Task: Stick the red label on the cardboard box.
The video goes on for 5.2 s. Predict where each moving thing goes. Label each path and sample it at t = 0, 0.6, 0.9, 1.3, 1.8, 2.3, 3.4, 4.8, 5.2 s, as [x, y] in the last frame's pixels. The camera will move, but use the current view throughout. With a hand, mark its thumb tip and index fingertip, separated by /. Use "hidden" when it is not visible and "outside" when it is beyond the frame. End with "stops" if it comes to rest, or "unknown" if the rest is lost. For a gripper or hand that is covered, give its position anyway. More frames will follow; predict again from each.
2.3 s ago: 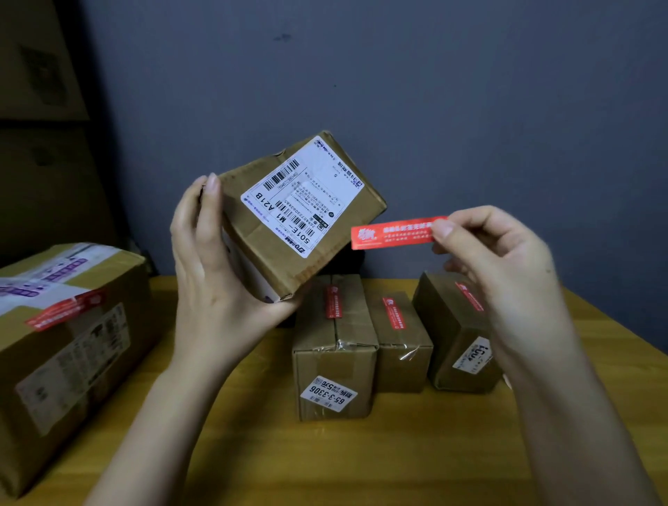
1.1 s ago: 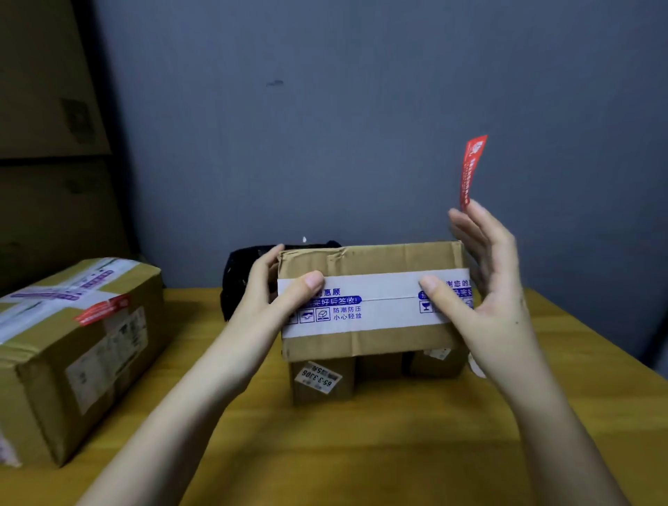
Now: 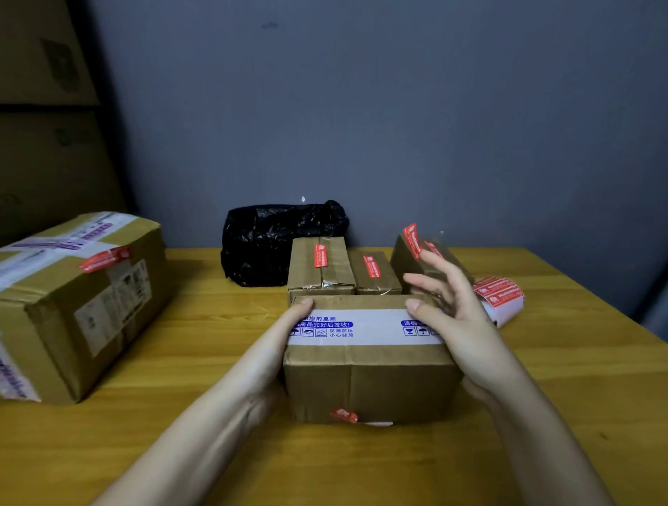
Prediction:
red label: [412, 241] [394, 263] [395, 264] [376, 263] [371, 297] [366, 321] [361, 327] [373, 328] [366, 328]
left hand: [319, 301]/[343, 321] [317, 304]/[339, 327] [305, 266]/[301, 260] [348, 251]/[337, 282] [343, 280]/[329, 296] [344, 298]/[319, 313] [342, 315]/[318, 321] [365, 384]/[364, 331] [354, 377]/[346, 331]
right hand: [406, 302]/[416, 249] [412, 295]/[409, 270] [429, 261]/[421, 261] [412, 251]/[406, 258] [396, 283]/[408, 299] [382, 304]/[401, 317] [378, 312]/[397, 322] [378, 392]/[375, 322] [373, 394]/[390, 335]

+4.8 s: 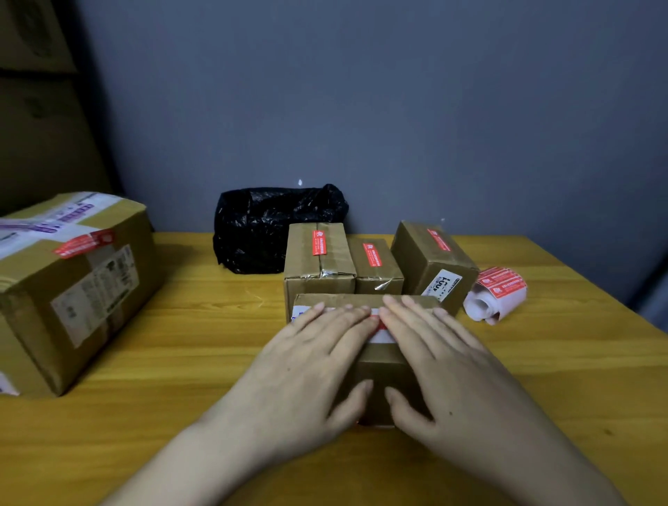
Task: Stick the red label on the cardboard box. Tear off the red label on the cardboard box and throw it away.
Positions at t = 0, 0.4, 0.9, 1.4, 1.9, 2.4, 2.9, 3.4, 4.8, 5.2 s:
cardboard box with white and purple tape: [374, 358] [374, 358] [374, 358] [374, 358] [374, 358] [372, 358] [388, 354] [375, 347] [364, 370] [360, 369]
red label: [377, 321] [369, 321] [366, 319] [364, 322] [364, 322] [363, 317] hidden hidden hidden hidden
creased red label: [348, 420] [348, 420] [348, 420] [348, 420] [348, 420] [346, 418] [376, 402] [364, 335] [369, 318] [369, 323]
left hand: [368, 382]/[367, 324] [357, 374]/[347, 323] [344, 378]/[342, 323] [331, 358]/[328, 330] [342, 376]/[332, 305] [330, 369]/[330, 308] [321, 335]/[317, 281] [323, 312]/[315, 304] [312, 346]/[307, 301] [309, 354]/[300, 301]
right hand: [382, 390]/[379, 315] [377, 392]/[394, 328] [375, 385]/[391, 318] [394, 357]/[387, 308] [389, 361]/[389, 304] [411, 382]/[415, 289] [446, 305]/[432, 289] [461, 399]/[452, 260] [402, 339]/[405, 303] [397, 330]/[394, 319]

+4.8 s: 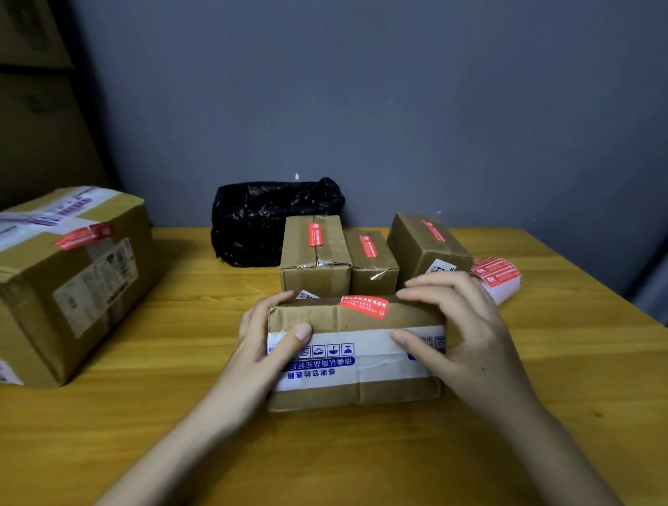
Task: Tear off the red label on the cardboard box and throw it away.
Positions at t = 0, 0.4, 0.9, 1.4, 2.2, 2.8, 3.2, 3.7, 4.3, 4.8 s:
cardboard box with white and purple tape: [357, 353] [354, 352] [366, 348] [364, 343] [353, 333] stops
creased red label: [363, 305] [362, 309] [371, 321] [374, 318] [371, 322] [371, 319] [376, 327] [378, 327] [367, 331] [368, 331]
left hand: [307, 331]/[302, 289] [304, 338]/[296, 289] [319, 344]/[297, 287] [329, 343]/[297, 282] [332, 348]/[290, 283] [331, 343]/[290, 286] [334, 348]/[291, 286] [336, 358]/[293, 289] stops
right hand: [394, 324]/[397, 289] [389, 315]/[388, 305] [407, 331]/[407, 328] [414, 324]/[415, 329] [403, 334]/[403, 333] [392, 330]/[400, 344] [401, 328]/[405, 344] [418, 317]/[417, 341] [368, 352]/[378, 298] [372, 330]/[366, 332]

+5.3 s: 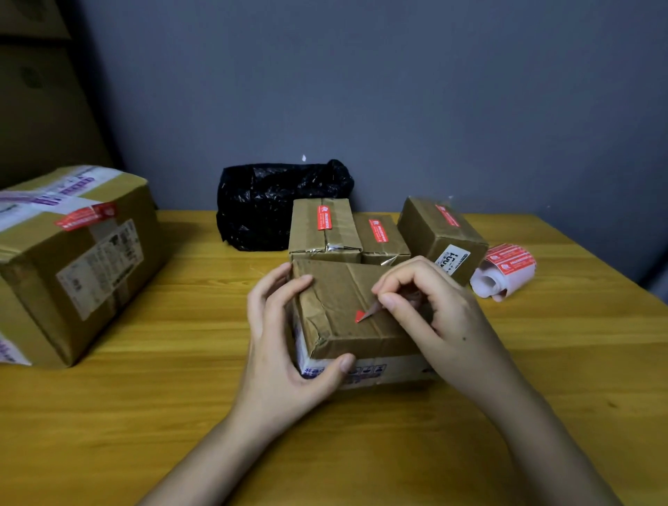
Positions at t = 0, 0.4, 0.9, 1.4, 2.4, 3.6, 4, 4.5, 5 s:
cardboard box with white and purple tape: [367, 326] [367, 326] [368, 327] [360, 337] [351, 345] stops
creased red label: [374, 309] [371, 305] [385, 284] [404, 275] [406, 245] [337, 154] [337, 157] [336, 162] [341, 164]
left hand: [354, 345]/[313, 277] [352, 345]/[313, 279] [352, 344]/[313, 279] [321, 366]/[293, 288] [375, 232]/[378, 244] [335, 150]/[334, 140] [333, 156]/[330, 142] [329, 162]/[327, 146] [330, 166]/[325, 156]
right hand: [384, 292]/[380, 295] [384, 284]/[377, 288] [398, 268]/[391, 270] [414, 263]/[412, 260] [390, 255]/[402, 224] [346, 141]/[335, 174] [336, 153]/[328, 162] [342, 157]/[333, 170] [351, 165]/[342, 170]

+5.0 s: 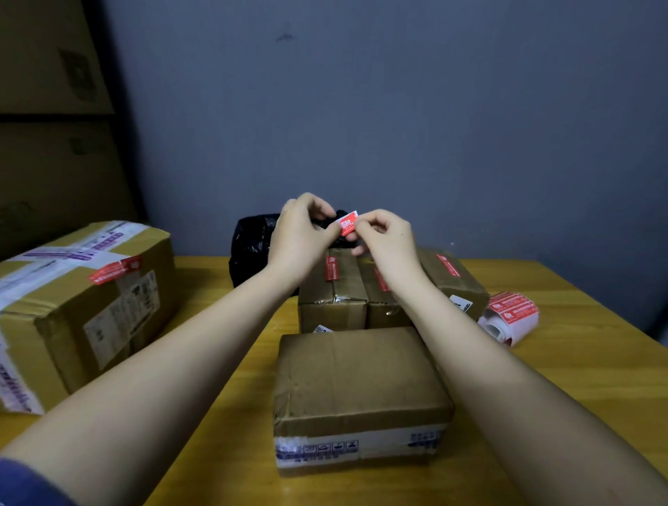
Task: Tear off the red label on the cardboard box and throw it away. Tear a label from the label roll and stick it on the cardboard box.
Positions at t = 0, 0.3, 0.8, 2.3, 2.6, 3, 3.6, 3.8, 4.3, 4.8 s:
creased red label: [348, 222] [336, 213] [314, 209] hidden hidden hidden hidden hidden hidden hidden
roll of red labels: [509, 317] [509, 317] [509, 317] [509, 317] [509, 317] [509, 317] [509, 317] [509, 317] [509, 317] [528, 321]
left hand: [337, 223]/[333, 216] [329, 216]/[339, 220] [307, 205]/[315, 203] [285, 223]/[282, 224] [285, 224]/[287, 220] [290, 220]/[286, 220] [375, 203]/[369, 208] [443, 223]/[442, 224] [578, 306]/[554, 303] [536, 340]/[503, 317]
right hand: [357, 223]/[349, 228] [342, 215]/[336, 218] [346, 215]/[334, 230] [332, 213]/[326, 221] [328, 218]/[322, 226] [327, 219]/[321, 227] [433, 214]/[425, 213] [504, 251]/[499, 238] [517, 305]/[521, 294] [537, 322]/[542, 302]

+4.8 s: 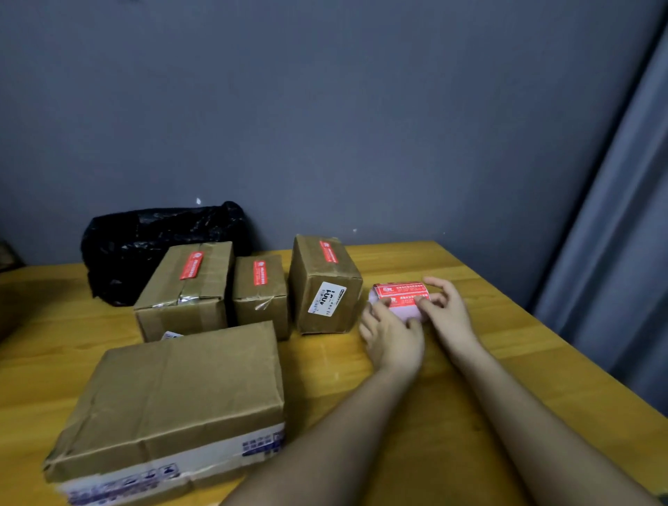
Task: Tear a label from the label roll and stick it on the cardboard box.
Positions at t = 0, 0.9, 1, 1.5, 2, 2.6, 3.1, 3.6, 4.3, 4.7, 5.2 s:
roll of red labels: [399, 302] [400, 307] [401, 307] [400, 307] [400, 306] [397, 308] [398, 307] [397, 307] [396, 311] [387, 309] [387, 309]
red label: [404, 299] [402, 303] [402, 303] [400, 304] [402, 306] [400, 307] [399, 309] [399, 308] [428, 292] [429, 292] [367, 281]
left hand: [409, 319]/[383, 300] [389, 311]/[389, 287] [390, 312]/[387, 287] [398, 321]/[395, 291] [399, 326]/[396, 287] [398, 323]/[394, 294] [400, 323]/[394, 294] [402, 319]/[394, 293] [413, 331]/[390, 289] [438, 360]/[404, 312] [380, 359]/[390, 348]
right hand: [417, 301]/[421, 281] [423, 303]/[420, 288] [422, 304]/[419, 288] [426, 302]/[421, 291] [420, 306]/[416, 287] [418, 308]/[415, 294] [420, 304]/[418, 297] [421, 307]/[422, 309] [448, 293]/[449, 291] [447, 292]/[449, 291] [384, 281]/[389, 276]

